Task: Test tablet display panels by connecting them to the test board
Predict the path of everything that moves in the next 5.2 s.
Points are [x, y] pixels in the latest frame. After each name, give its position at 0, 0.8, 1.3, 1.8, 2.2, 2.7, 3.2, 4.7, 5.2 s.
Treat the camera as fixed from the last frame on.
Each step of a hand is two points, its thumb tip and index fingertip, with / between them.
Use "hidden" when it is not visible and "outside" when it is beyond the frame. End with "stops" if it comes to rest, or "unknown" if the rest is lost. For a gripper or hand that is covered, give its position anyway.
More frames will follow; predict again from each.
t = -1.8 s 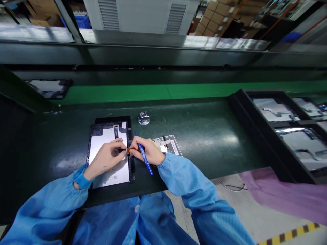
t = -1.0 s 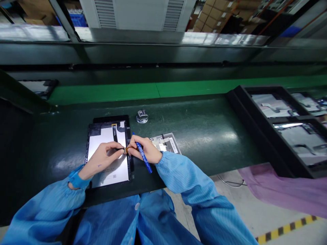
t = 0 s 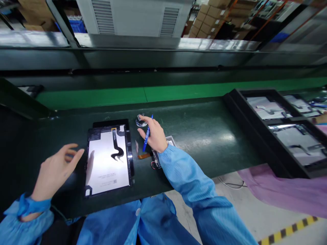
tablet display panel: [108, 160] [110, 124] [112, 89] stops
tablet display panel: [112, 122] [112, 122] [112, 122] [113, 161] [66, 180] [116, 152] [120, 153] [119, 148] [118, 149]
blue pen: [147, 136] [153, 139] [151, 153] [160, 146] [161, 139] [158, 141] [150, 147] [150, 151] [151, 154]
orange flex cable: [142, 154] [152, 151] [133, 161] [140, 146] [145, 143] [142, 147] [129, 148] [129, 148] [129, 152]
right hand: [138, 130]/[138, 123] [143, 142]/[142, 134] [143, 159]/[135, 151] [144, 152]/[140, 147] [143, 142]/[144, 138] [139, 144]/[143, 140] [130, 147]/[132, 148] [130, 150]/[135, 154] [137, 147]/[138, 152]

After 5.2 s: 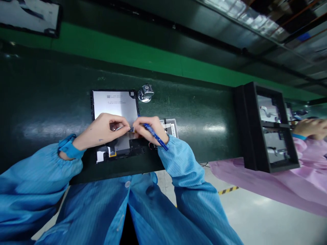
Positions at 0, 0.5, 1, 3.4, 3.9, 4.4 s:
tablet display panel: [117, 125] [115, 124] [113, 123] hidden hidden [113, 109]
blue pen: [155, 135] [142, 159] [137, 159] [166, 137] [174, 134] [135, 142]
orange flex cable: [134, 132] [129, 134] [124, 136] [152, 141] [152, 141] hidden
left hand: [130, 128]/[129, 132] [127, 122]/[126, 126] [128, 125]/[126, 129] unknown
right hand: [139, 125]/[139, 130] [113, 146]/[126, 150] [116, 144]/[125, 152] [169, 125]/[165, 126] [176, 123]/[173, 123] [123, 125]/[128, 103]

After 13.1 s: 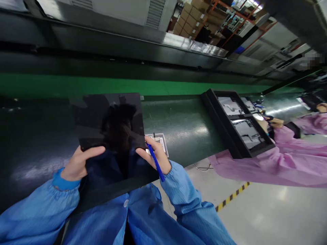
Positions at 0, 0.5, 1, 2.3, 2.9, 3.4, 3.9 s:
tablet display panel: [113, 140] [101, 181] [99, 172] [101, 170] [99, 172] [90, 169] [86, 132]
blue pen: [155, 161] [148, 135] [155, 144] [138, 129] [133, 128] stops
orange flex cable: hidden [139, 137] [134, 143] [124, 148] stops
left hand: [102, 149]/[99, 141] [74, 173]/[103, 167] [66, 167]/[96, 153] [71, 188]/[62, 188] [74, 157]/[69, 156] [97, 177]/[107, 156] [95, 118]/[96, 112]
right hand: [137, 146]/[136, 140] [134, 135]/[139, 116] [136, 147]/[142, 139] [133, 126]/[129, 110] [129, 122]/[122, 109] [129, 123]/[122, 112] [130, 123]/[122, 114]

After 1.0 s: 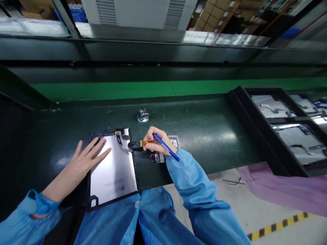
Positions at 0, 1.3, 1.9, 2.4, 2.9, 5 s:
tablet display panel: [112, 167] [114, 166] [113, 167] [106, 164] [105, 130] [97, 83]
blue pen: [165, 146] [149, 130] [145, 128] [145, 130] [146, 130] [145, 144]
orange flex cable: [146, 144] [136, 147] stops
left hand: [87, 158]/[111, 149] [90, 177]/[84, 176] [93, 151]/[90, 149] [111, 171]/[120, 153] [111, 118]/[113, 112] unknown
right hand: [144, 146]/[153, 139] [145, 126]/[141, 111] [142, 122]/[135, 110] [142, 124]/[136, 113] [143, 123]/[136, 115] [136, 135]/[132, 130]

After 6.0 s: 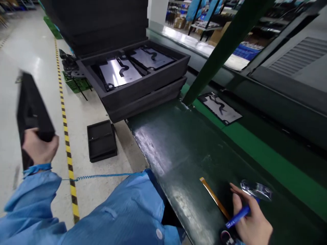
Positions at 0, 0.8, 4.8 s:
blue pen: [241, 214] [238, 210] [236, 240]
black foam tray: [34, 116] [89, 130] hidden
left hand: [60, 137]/[48, 129] [107, 142]/[104, 137] unknown
right hand: [232, 195]/[232, 188] [231, 191]/[234, 188] [222, 218]/[237, 206]

